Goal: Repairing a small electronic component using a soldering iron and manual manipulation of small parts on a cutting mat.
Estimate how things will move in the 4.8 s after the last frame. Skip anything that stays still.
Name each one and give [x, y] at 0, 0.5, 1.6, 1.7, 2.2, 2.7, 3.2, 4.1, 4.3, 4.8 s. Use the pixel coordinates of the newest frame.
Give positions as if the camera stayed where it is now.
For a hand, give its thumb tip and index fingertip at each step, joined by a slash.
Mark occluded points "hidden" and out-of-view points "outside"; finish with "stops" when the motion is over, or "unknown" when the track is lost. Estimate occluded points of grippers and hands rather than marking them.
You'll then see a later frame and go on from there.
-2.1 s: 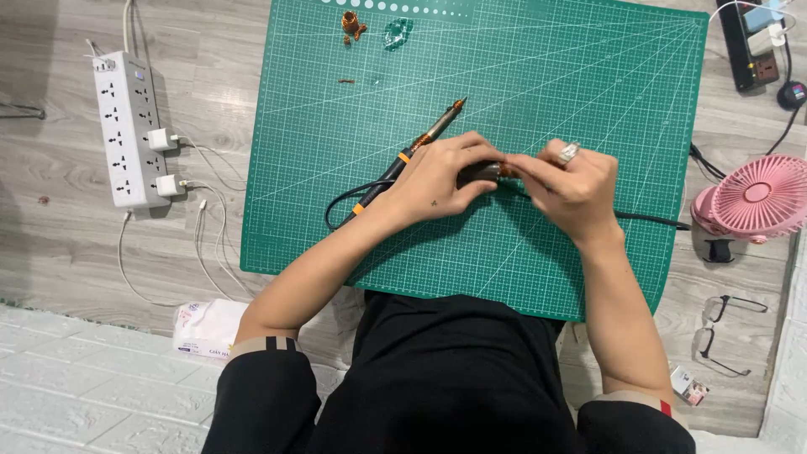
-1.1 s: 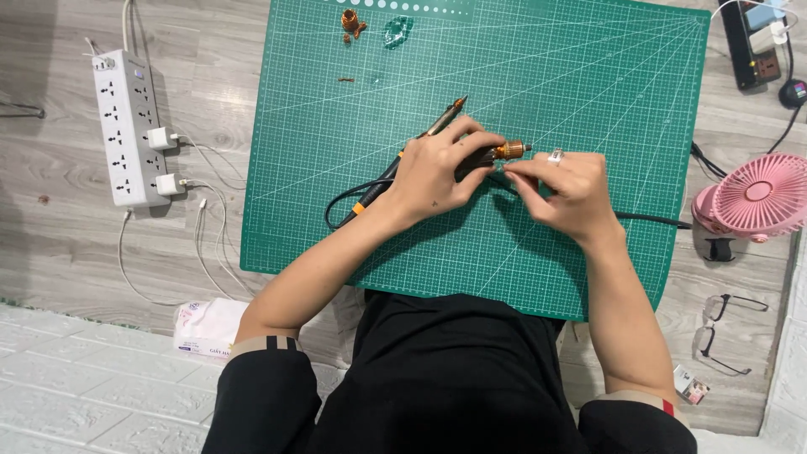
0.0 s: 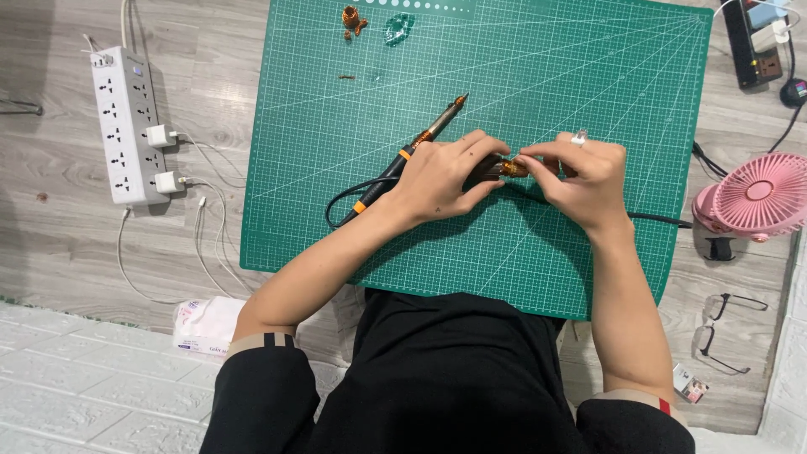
dark cylindrical motor part with copper windings: [497, 166] [505, 173] [503, 166] [508, 169] [490, 141] [502, 168] [503, 173] [495, 148] [496, 164] [507, 183]
small copper wire coil: hidden hidden hidden hidden [540, 177] hidden hidden [523, 168] [526, 166] [542, 156]
left hand: [498, 181]/[506, 149] [505, 182]/[519, 163] [498, 180]/[512, 151] [501, 180]/[518, 155] [495, 155]/[501, 127] [497, 179]/[508, 157] [505, 186]/[517, 161] [486, 159]/[496, 136] [493, 173]/[508, 139] [511, 194]/[521, 171]
right hand: [521, 152]/[524, 156] [528, 152]/[527, 155] [528, 139]/[528, 146] [530, 139]/[531, 142] [511, 165]/[502, 163] [525, 144]/[525, 151] [521, 151]/[520, 150] [509, 156]/[512, 162] [518, 154]/[523, 160] [523, 162]/[523, 157]

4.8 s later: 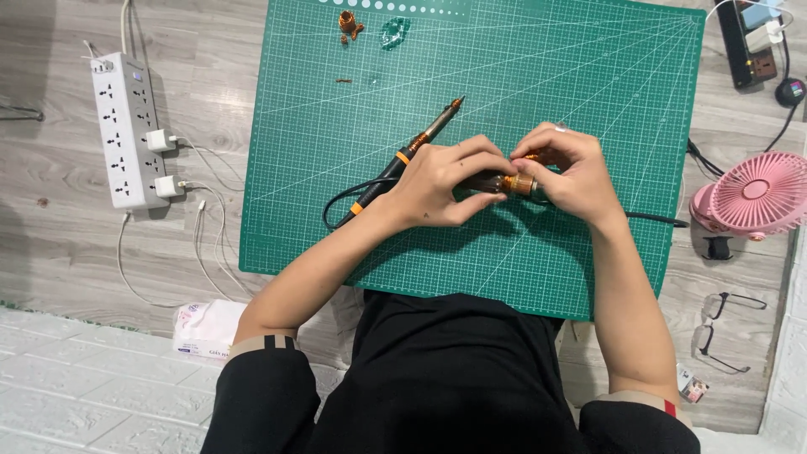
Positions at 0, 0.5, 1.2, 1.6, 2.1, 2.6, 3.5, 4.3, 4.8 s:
dark cylindrical motor part with copper windings: [499, 183] [483, 138] [483, 161] [487, 165] [497, 164] [481, 137] [486, 149] [494, 188] [486, 151]
small copper wire coil: [535, 158] [520, 179] [518, 168] [535, 147] [541, 142] [522, 177] hidden [526, 160] hidden
left hand: [504, 193]/[513, 171] [487, 149]/[492, 123] [481, 169]/[485, 154] [478, 177]/[493, 144] [490, 172]/[502, 155] [487, 145]/[490, 121] [487, 160]/[493, 134] [493, 198]/[508, 170] [497, 167]/[498, 138]
right hand: [516, 163]/[516, 158] [499, 168]/[495, 170] [504, 159]/[508, 162] [517, 135]/[523, 140] [521, 129]/[519, 135] [504, 171]/[498, 170] [501, 161]/[496, 163] [506, 162]/[504, 161] [500, 171]/[488, 163]

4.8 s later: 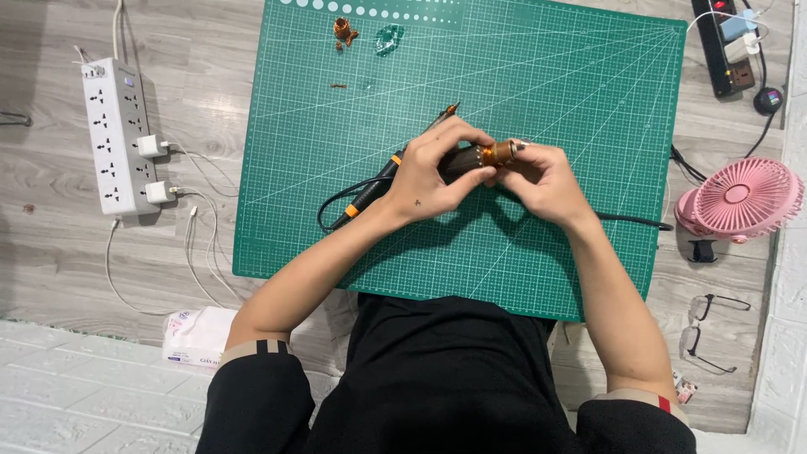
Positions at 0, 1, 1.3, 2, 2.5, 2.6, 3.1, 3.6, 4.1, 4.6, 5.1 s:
dark cylindrical motor part with copper windings: [483, 155] [489, 195] [481, 160] [490, 179] [477, 149] [476, 147] [477, 160] [467, 149] [455, 132] [454, 131] [467, 142]
small copper wire coil: hidden hidden hidden hidden hidden [513, 179] [512, 173] [516, 156] [516, 156] [508, 169] [506, 165]
left hand: [493, 171]/[494, 143] [492, 205]/[506, 179] [490, 176]/[493, 147] [485, 185]/[498, 159] [487, 164]/[490, 136] [484, 160]/[485, 132] [475, 169]/[478, 151] [472, 160]/[470, 141] [471, 141]/[467, 122] [465, 133]/[468, 124] [477, 152]/[482, 135]
right hand: [495, 175]/[483, 168] [511, 173]/[501, 179] [502, 176]/[498, 167] [514, 157]/[510, 160] [499, 170]/[495, 174] [497, 172]/[494, 169] [502, 164]/[498, 164] [500, 164]/[508, 141] [499, 169]/[513, 141] [490, 169]/[490, 162] [494, 165]/[501, 150]

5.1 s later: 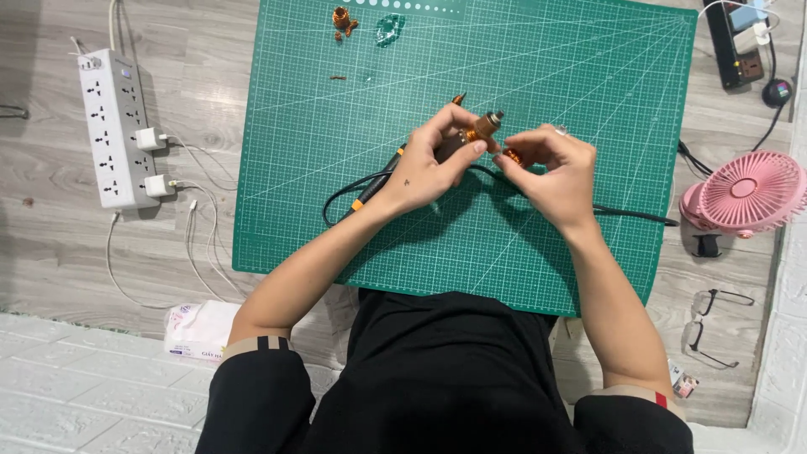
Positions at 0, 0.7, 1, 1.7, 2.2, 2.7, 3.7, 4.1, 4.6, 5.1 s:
dark cylindrical motor part with copper windings: [472, 132] [444, 106] [448, 108] [466, 130] [482, 150] [494, 181] [487, 178] [479, 145] [493, 174] [486, 142]
small copper wire coil: [512, 156] [527, 158] [545, 132] hidden hidden [546, 157] hidden hidden hidden hidden
left hand: [482, 143]/[488, 125] [452, 109]/[454, 97] [455, 111]/[459, 99] [482, 138]/[479, 117] [487, 156]/[490, 136] [495, 186]/[506, 166] [474, 188]/[490, 164] [476, 154]/[487, 133] [484, 179]/[503, 160] [485, 153]/[496, 128]
right hand: [499, 156]/[506, 141] [513, 173]/[518, 149] [529, 138]/[538, 123] [486, 177]/[491, 121] [510, 154]/[503, 154] [514, 153]/[513, 153] [513, 146]/[512, 149] [495, 164]/[496, 165] [518, 142]/[524, 146] [506, 164]/[502, 158]

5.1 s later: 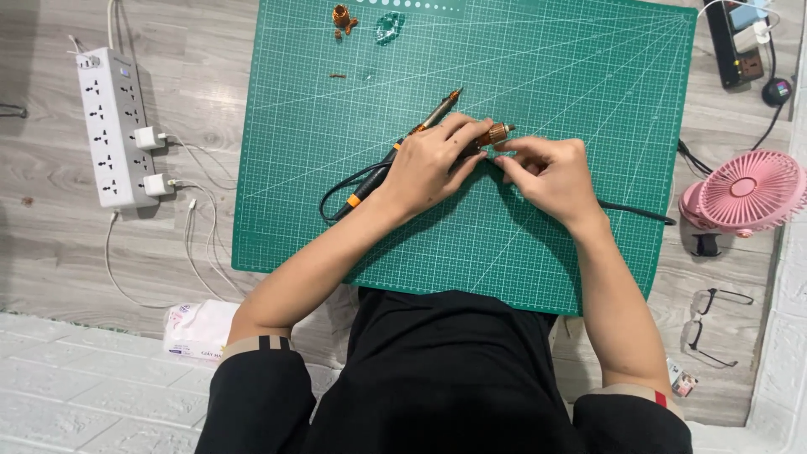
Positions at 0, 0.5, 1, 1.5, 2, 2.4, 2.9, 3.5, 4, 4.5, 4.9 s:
dark cylindrical motor part with copper windings: [483, 140] [483, 145] [507, 164] [490, 134] [493, 148] [509, 167] [494, 143] [503, 149] [501, 162] [501, 143] [493, 137]
left hand: [482, 152]/[492, 126] [481, 159]/[490, 134] [483, 152]/[511, 143] [475, 142]/[496, 118] [475, 145]/[501, 136] [483, 149]/[516, 149] [480, 144]/[501, 128] [486, 150]/[511, 129] [472, 148]/[518, 129] [485, 150]/[510, 129] [472, 147]/[498, 126]
right hand: [503, 162]/[498, 156] [509, 151]/[502, 152] [521, 143]/[520, 142] [499, 158]/[492, 156] [513, 148]/[516, 153] [518, 140]/[518, 141] [507, 154]/[500, 151] [521, 144]/[519, 145] [525, 142]/[523, 147] [514, 151]/[510, 154] [509, 153]/[509, 157]

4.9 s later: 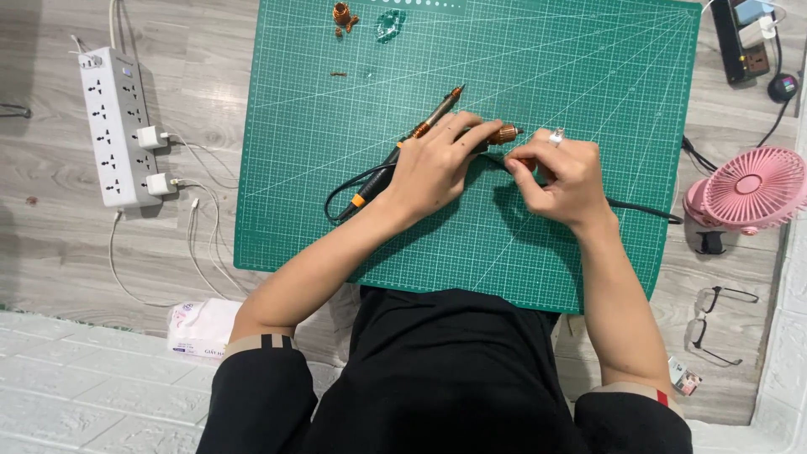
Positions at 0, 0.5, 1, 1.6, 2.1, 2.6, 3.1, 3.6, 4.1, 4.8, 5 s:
dark cylindrical motor part with copper windings: [493, 136] [457, 120] [451, 130] [452, 131] [457, 141] [445, 128] [454, 136] [457, 139] [450, 135] [454, 142] [452, 142]
small copper wire coil: hidden [507, 165] [507, 160] [508, 158] [509, 156] [506, 164] [500, 175] [478, 191] [497, 171] [533, 132] [536, 130]
left hand: [472, 147]/[498, 126] [476, 128]/[471, 113] [472, 143]/[468, 128] [477, 143]/[472, 129] [481, 152]/[475, 140] [468, 133]/[463, 123] [471, 146]/[468, 131] [470, 151]/[470, 134] [469, 142]/[466, 128] [485, 153]/[482, 141] [480, 152]/[474, 143]
right hand: [509, 153]/[509, 157] [500, 162]/[494, 157] [500, 159]/[509, 154] [491, 163]/[488, 163] [502, 161]/[515, 148] [505, 171]/[506, 156] [498, 186]/[504, 163] [478, 196]/[475, 186] [489, 173]/[490, 157] [540, 135]/[529, 130] [543, 134]/[529, 129]

